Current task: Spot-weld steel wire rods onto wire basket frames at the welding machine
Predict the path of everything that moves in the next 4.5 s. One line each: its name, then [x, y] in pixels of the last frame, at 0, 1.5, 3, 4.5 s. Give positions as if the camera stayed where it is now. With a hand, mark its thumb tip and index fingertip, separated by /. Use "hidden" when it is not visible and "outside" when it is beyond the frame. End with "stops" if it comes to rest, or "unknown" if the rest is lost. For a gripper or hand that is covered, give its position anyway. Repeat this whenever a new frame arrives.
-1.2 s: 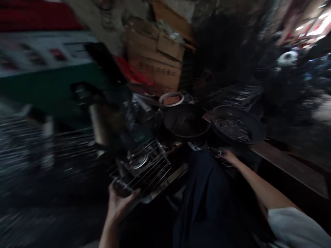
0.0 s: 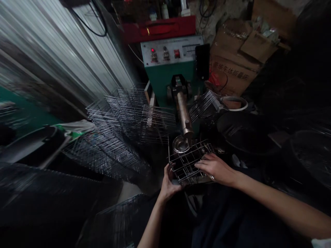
bunch of short steel wire rods: [207, 170] [213, 173] [211, 167] [273, 190]
right hand: [201, 170]/[194, 167] [207, 173]/[201, 170] [210, 174]/[201, 171] [261, 177]/[260, 183]

